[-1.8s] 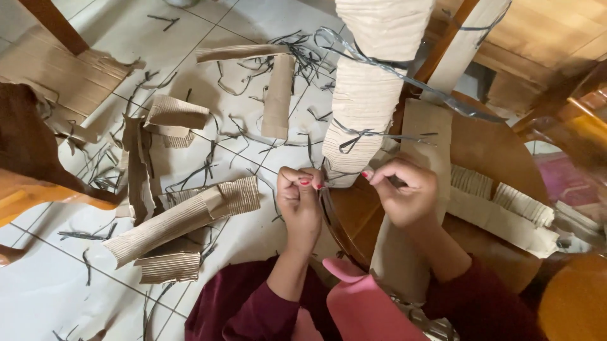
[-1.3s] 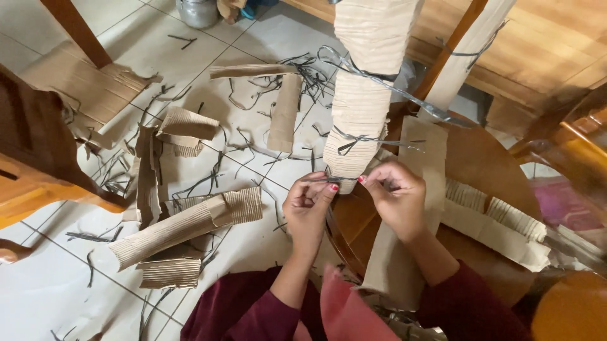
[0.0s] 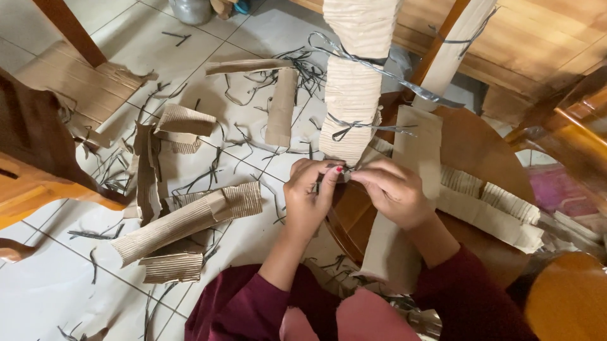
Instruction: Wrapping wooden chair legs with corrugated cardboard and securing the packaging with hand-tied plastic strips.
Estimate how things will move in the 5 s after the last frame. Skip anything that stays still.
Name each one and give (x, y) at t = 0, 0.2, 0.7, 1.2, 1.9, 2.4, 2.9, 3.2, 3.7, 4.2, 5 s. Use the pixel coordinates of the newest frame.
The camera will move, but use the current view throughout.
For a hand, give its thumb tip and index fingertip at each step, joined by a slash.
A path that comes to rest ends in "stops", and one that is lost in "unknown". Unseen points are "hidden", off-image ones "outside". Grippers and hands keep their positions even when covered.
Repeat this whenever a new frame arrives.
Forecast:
black plastic tie strip: (345, 170) (343, 167) (336, 164) (345, 171) (347, 176) (348, 178) (316, 194) stops
pair of flat cardboard strips: (412, 185) (412, 185) (412, 185) (412, 185) (412, 185) (412, 185) (412, 185) (412, 185) (412, 185) (454, 265) outside
left hand: (338, 166)/(340, 167) (338, 165)/(340, 166) (341, 177)/(326, 160) (345, 181)/(321, 160) (346, 185)/(314, 173) (335, 179)/(311, 194) (339, 213)/(325, 214) (338, 277)/(329, 265) (345, 285)/(328, 249) (367, 288)/(344, 244) outside/(337, 325)
right hand: (357, 171)/(350, 176) (358, 170)/(349, 172) (359, 164)/(343, 167) (359, 175)/(351, 176) (358, 175)/(351, 180) (371, 175)/(364, 180) (406, 185)/(400, 174) (368, 295)/(401, 246) (409, 225)/(418, 200) (383, 262)/(401, 239) outside/(388, 332)

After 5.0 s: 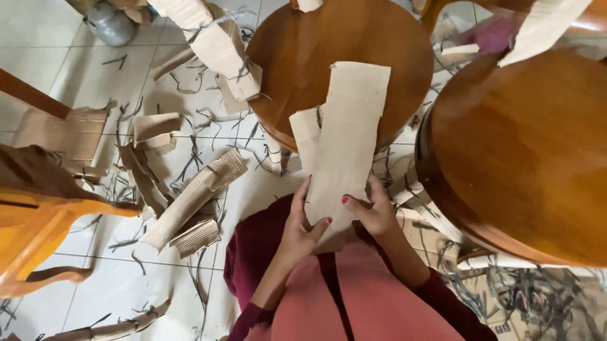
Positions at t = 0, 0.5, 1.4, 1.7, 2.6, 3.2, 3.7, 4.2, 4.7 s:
pair of flat cardboard strips: (345, 147) (359, 179) (299, 168) (288, 173) (367, 173) (394, 184) (470, 221) (564, 265) outside
left hand: (329, 216)/(307, 174) (335, 220)/(328, 194) (336, 212)/(330, 189) (334, 214)/(329, 193) (382, 241)/(382, 204) (414, 249)/(420, 217) (443, 265)/(452, 237) (492, 290)/(498, 256) (498, 245)/(504, 216)
right hand: (342, 201)/(358, 174) (363, 214)/(367, 213) (330, 200)/(340, 185) (326, 201)/(341, 191) (390, 223)/(409, 200) (436, 265)/(455, 231) (482, 281)/(500, 255) (554, 273)/(565, 265) (555, 266)/(571, 257)

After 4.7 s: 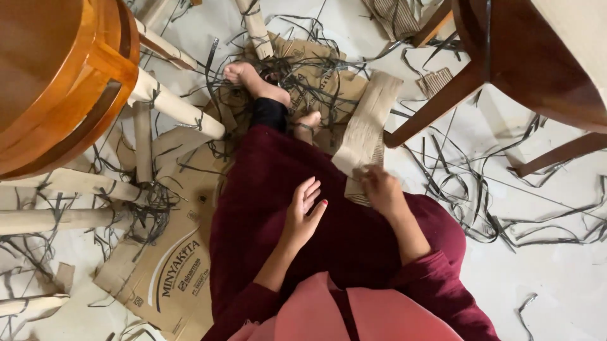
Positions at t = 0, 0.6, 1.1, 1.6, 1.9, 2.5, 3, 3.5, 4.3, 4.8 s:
pair of flat cardboard strips: (366, 133) (378, 152) stops
long curled corrugated cardboard strip: outside outside outside outside outside outside outside outside (109, 337) (172, 308)
flat ribbed cardboard piece: hidden hidden hidden hidden hidden outside outside outside (102, 300) (154, 274)
left hand: (325, 202)/(313, 176) (263, 243)/(263, 229) (238, 253)/(235, 245) (202, 285)/(200, 279) outside outside outside outside outside outside
right hand: (362, 182)/(364, 169) (324, 190)/(316, 175) (262, 194)/(255, 191) (245, 216)/(243, 212) (213, 293)/(210, 291) outside outside outside (136, 331)/(153, 311) (195, 311)/(199, 287)

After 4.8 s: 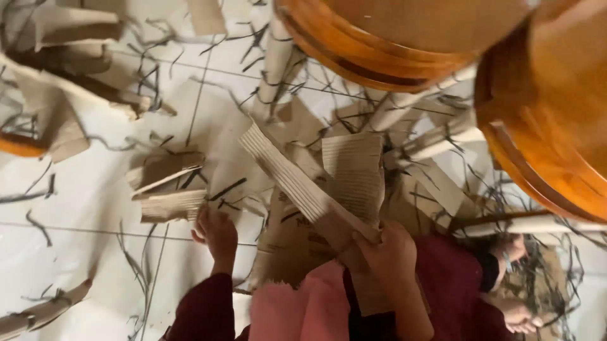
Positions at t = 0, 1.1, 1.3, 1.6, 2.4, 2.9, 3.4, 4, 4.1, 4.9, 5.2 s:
long curled corrugated cardboard strip: (313, 204) (473, 319) (486, 326) (566, 269) (566, 269) (566, 269) (566, 269) (566, 269) (566, 269) (512, 242) (521, 243)
flat ribbed cardboard piece: (356, 180) outside outside outside stops
left hand: (224, 218)/(219, 213) outside/(521, 315) (568, 334)/(562, 309) outside/(602, 335) (569, 253)/(554, 258) outside/(599, 261) (575, 316)/(554, 302) (516, 340)/(513, 328) (513, 331)/(507, 322) (506, 294)/(542, 293) (509, 294)/(546, 299)
right hand: (358, 237)/(375, 227) outside outside outside outside outside outside outside/(528, 337) (521, 333)/(541, 324) (504, 316)/(533, 306) (522, 305)/(530, 302)

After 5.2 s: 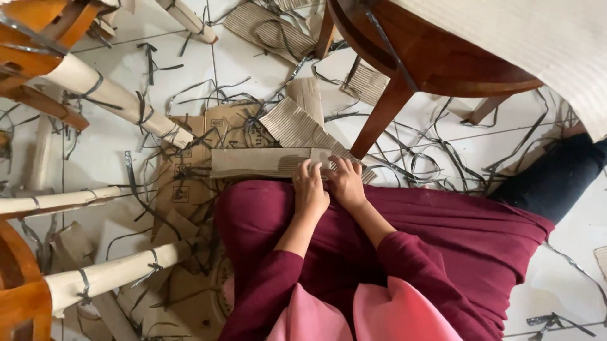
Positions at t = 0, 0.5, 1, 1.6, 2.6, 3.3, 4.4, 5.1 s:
long curled corrugated cardboard strip: (273, 163) (369, 167) (442, 158) (421, 147) (372, 125) (407, 142) (406, 148) (424, 144)
flat ribbed cardboard piece: (303, 131) (303, 131) (303, 131) (288, 159) (296, 152) stops
left hand: (319, 191)/(319, 165) (358, 182)/(354, 191) (367, 150)/(353, 141) (345, 176)/(334, 165) (363, 161)/(356, 138) (385, 161)/(385, 150) (370, 204)/(368, 195) (376, 200)/(375, 197)
right hand: (327, 179)/(324, 172) (375, 176)/(401, 145) (470, 163)/(478, 172) (447, 152)/(451, 156) (350, 153)/(389, 125) (377, 165)/(389, 154) (366, 161)/(426, 143) (377, 156)/(415, 153)

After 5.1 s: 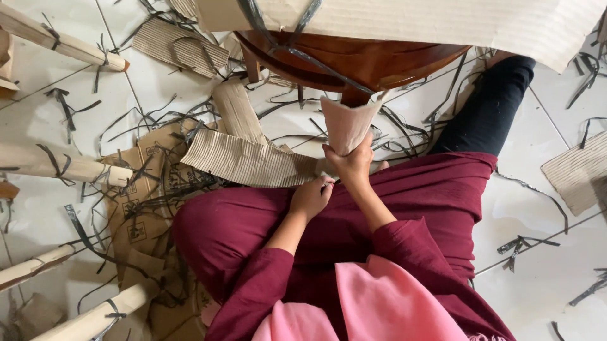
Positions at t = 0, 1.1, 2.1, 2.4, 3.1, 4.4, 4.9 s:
thin black plastic strip: hidden (384, 156) (372, 177) (363, 163) (355, 176) (366, 142) (360, 134)
left hand: (331, 188)/(332, 183) (335, 190)/(336, 188) (369, 189)/(374, 200) (338, 177)/(345, 194) (325, 170)/(333, 190) (296, 155)/(295, 151) (318, 128)/(310, 111)
right hand: (319, 145)/(355, 133) (367, 162)/(381, 150) (389, 151)/(386, 138) (401, 156)/(392, 142) (381, 173)/(379, 180) (382, 113)/(378, 117) (369, 120)/(370, 125)

